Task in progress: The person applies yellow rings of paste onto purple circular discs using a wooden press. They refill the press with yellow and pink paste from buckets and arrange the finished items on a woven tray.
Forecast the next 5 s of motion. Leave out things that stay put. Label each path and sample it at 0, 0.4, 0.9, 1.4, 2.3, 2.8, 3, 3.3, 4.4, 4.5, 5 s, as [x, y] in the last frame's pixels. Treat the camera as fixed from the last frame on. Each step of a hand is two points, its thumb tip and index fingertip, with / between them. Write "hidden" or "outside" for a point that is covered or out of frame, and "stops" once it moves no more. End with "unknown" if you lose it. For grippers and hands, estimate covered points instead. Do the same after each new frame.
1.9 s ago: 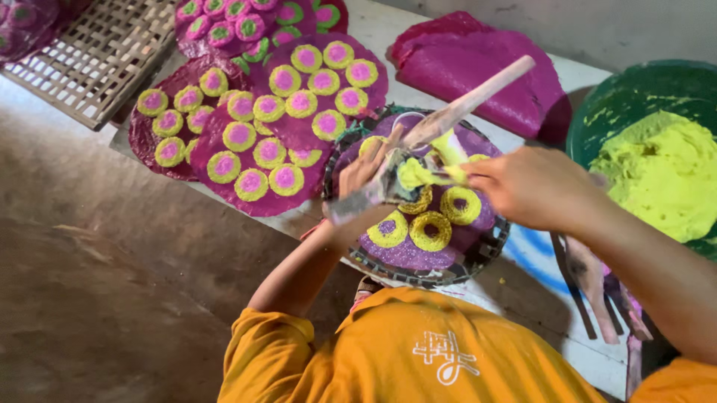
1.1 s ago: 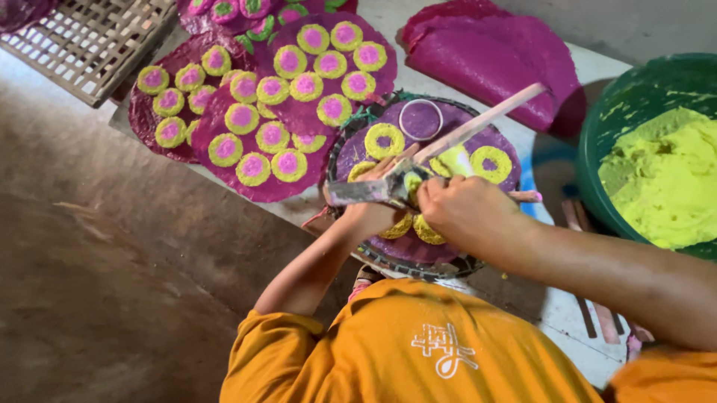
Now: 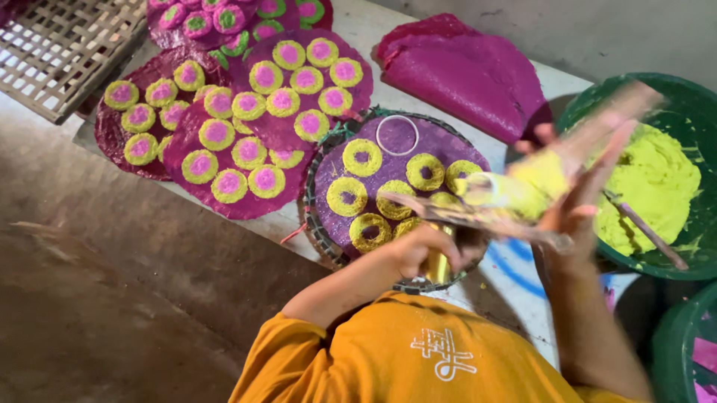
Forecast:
wooden press with yellow paste: [482, 213] [433, 273] [434, 239] [518, 219] [387, 241] [381, 206] [374, 204] [372, 206] [483, 191] [508, 204] [584, 302]
white plastic ring: [397, 135] [397, 135] [397, 135] [397, 135] [397, 135] [397, 135] [397, 135] [397, 135] [397, 135] [370, 229] [304, 243]
round woven tray with purple sheet: [400, 199] [400, 199] [400, 199] [410, 197] [423, 207] stops
left hand: [459, 258]/[480, 246] [418, 247]/[433, 244] [421, 272]/[442, 244] [342, 143]/[344, 143] [279, 187]/[335, 163] [283, 166]/[302, 163] [271, 167]/[290, 167] [291, 178]/[304, 178] [370, 243]/[351, 184] [368, 262]/[355, 196] [319, 264]/[291, 212]
right hand: [598, 220]/[623, 132] [480, 288]/[486, 286] [500, 304]/[471, 236] [501, 288]/[499, 254] [465, 249]/[424, 272] [441, 200]/[438, 219] [425, 203]/[444, 230] [417, 207]/[449, 246] [562, 221]/[507, 218] [589, 241]/[513, 243] [562, 349]/[582, 348]

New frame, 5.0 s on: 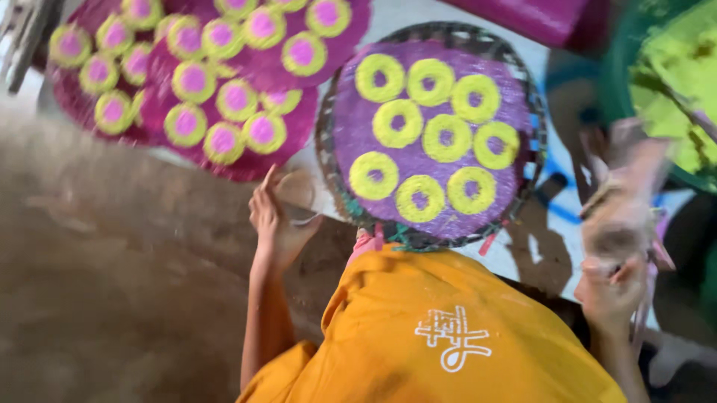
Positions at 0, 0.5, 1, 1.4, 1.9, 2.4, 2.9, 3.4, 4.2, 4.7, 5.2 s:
wooden press with yellow paste: [620, 213] [558, 236] [547, 249] stops
wooden press with pink paste: [611, 190] [611, 190] [608, 189] [635, 195] [407, 143] [392, 135] [415, 88] [401, 76] [378, 50] [432, 37] [431, 50]
white plastic ring: [296, 199] [319, 187] [318, 191] [307, 162] [284, 206] stops
left hand: [318, 217]/[273, 168] [335, 202]/[288, 173] [335, 194]/[323, 169] [318, 174]/[289, 145] [252, 100]/[295, 111] [240, 100]/[282, 112] [271, 42]/[304, 52] [264, 36]/[299, 46] [250, 12]/[281, 23] outside [337, 13]/[357, 19]
right hand: [590, 261]/[609, 253] [551, 276]/[586, 264] [605, 238]/[650, 217] [610, 255]/[619, 250] [456, 136]/[455, 161] [432, 142]/[460, 174] [459, 87]/[488, 121] [439, 79]/[460, 109] [404, 55]/[430, 81] [482, 34]/[505, 79] [463, 59]/[475, 74]

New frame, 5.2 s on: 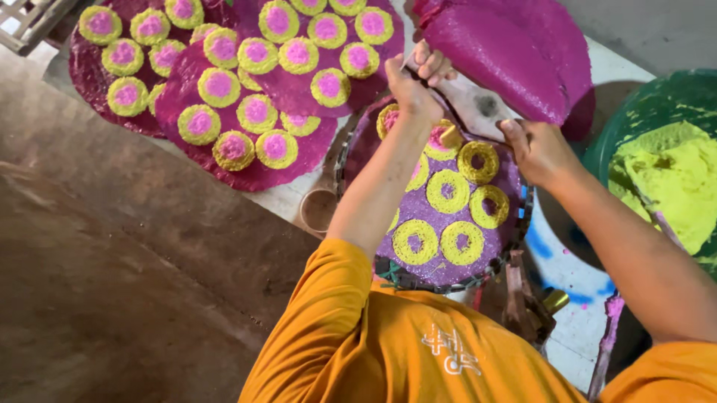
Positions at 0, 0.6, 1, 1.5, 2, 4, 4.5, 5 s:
wooden press with pink paste: [473, 106] [418, 219] [407, 347] [411, 237] [549, 265] [668, 318] [645, 344] [513, 258]
wooden spatula with pink paste: [607, 341] [607, 341] [607, 341] [607, 341] [607, 341] hidden outside [582, 288]
pink plastic scraper: hidden hidden hidden outside outside [682, 378] stops
left hand: [402, 52]/[419, 63] [414, 248]/[428, 211] [375, 349]/[414, 316] [313, 222]/[328, 219] [514, 297]/[524, 294] [662, 345]/[669, 319] [620, 370]/[641, 328] [520, 267]/[512, 240]
right hand: [502, 122]/[504, 137] [474, 263]/[486, 210] [463, 376]/[463, 327] outside outside unknown

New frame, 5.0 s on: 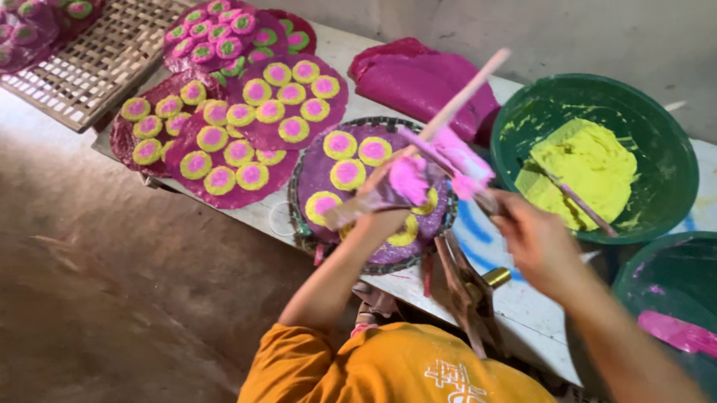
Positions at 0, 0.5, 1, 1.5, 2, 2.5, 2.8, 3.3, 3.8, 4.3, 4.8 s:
wooden press with pink paste: [414, 174] [387, 144] [393, 170] [349, 169] [335, 162] [332, 154] [332, 138] [353, 133] [383, 158] [381, 223] [352, 235]
wooden spatula with pink paste: [465, 179] [429, 179] [438, 171] [395, 165] [375, 158] [371, 158] [333, 128] [362, 173] [583, 279] hidden hidden
left hand: [418, 176]/[413, 163] [393, 160]/[377, 118] [392, 173]/[382, 135] [355, 187]/[354, 172] [341, 179]/[338, 147] [334, 157]/[330, 134] [322, 142]/[315, 118] [349, 139]/[344, 114] [374, 193]/[381, 177] [372, 257]/[381, 239] [354, 261]/[365, 229]
right hand: [501, 223]/[500, 201] [449, 211]/[446, 190] [456, 186]/[449, 181] [452, 193]/[440, 182] [433, 188]/[423, 176] [386, 181]/[374, 166] [376, 174]/[366, 145] [392, 209]/[393, 185] [609, 290]/[620, 276] [424, 217]/[448, 169] [363, 250]/[367, 203]

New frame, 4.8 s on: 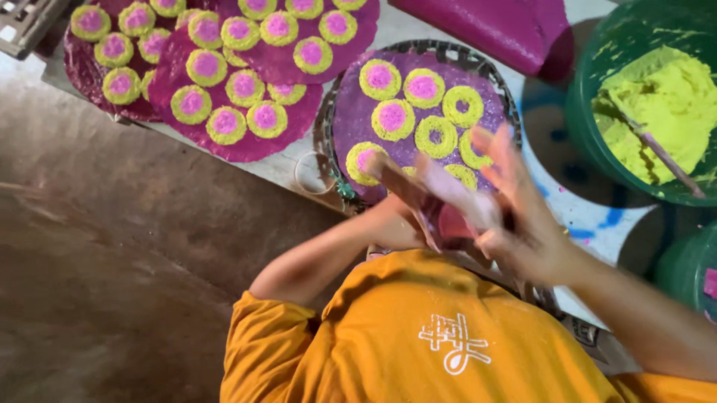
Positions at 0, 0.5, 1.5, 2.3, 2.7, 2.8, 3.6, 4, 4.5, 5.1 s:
wooden press with pink paste: [454, 213] [474, 168] [507, 140] [503, 139] [519, 116] [513, 116] [484, 95] [472, 93] [497, 87] [516, 54]
left hand: [452, 240]/[466, 204] [366, 103]/[411, 71] [423, 69]/[450, 54] [437, 54]/[459, 60] [453, 39]/[469, 43] [452, 42]/[468, 47] [398, 22]/[422, 29] [383, 28]/[412, 35] [427, 95]/[436, 102] outside
right hand: [482, 238]/[477, 176] [540, 182]/[503, 212] [575, 171]/[528, 194] [557, 169]/[519, 186] [566, 148]/[553, 182] [563, 146]/[549, 183] [524, 119]/[524, 161] [511, 114]/[521, 158] [539, 107]/[518, 150] [553, 71]/[549, 120]

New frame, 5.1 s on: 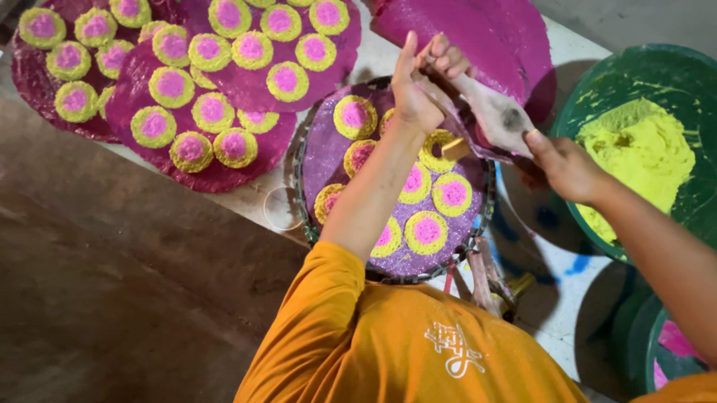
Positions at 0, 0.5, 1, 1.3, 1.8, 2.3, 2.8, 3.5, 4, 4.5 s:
wooden press with pink paste: [495, 121] [483, 114] [519, 124] [572, 223] [559, 251] [556, 283] [556, 283] hidden hidden hidden
folded stack of magenta sheets: [470, 45] [470, 45] [470, 45] [470, 45] [470, 45] [470, 45] [470, 45] [470, 45] [483, 23] [514, 30]
left hand: [409, 29]/[433, 55] [404, 29]/[432, 51] [435, 142]/[427, 121] [321, 191]/[318, 166] [307, 204]/[300, 184] [305, 219]/[280, 181] [301, 216]/[282, 182] [299, 233]/[279, 206] [301, 236]/[291, 212] [309, 198]/[307, 175]
right hand: [529, 133]/[522, 175] [518, 131]/[515, 166] [548, 163]/[520, 186] [564, 260]/[552, 261] [552, 277]/[584, 290] [515, 264]/[535, 254] [456, 287]/[499, 252] [511, 190]/[530, 161] [420, 50]/outside [485, 67]/[498, 13]

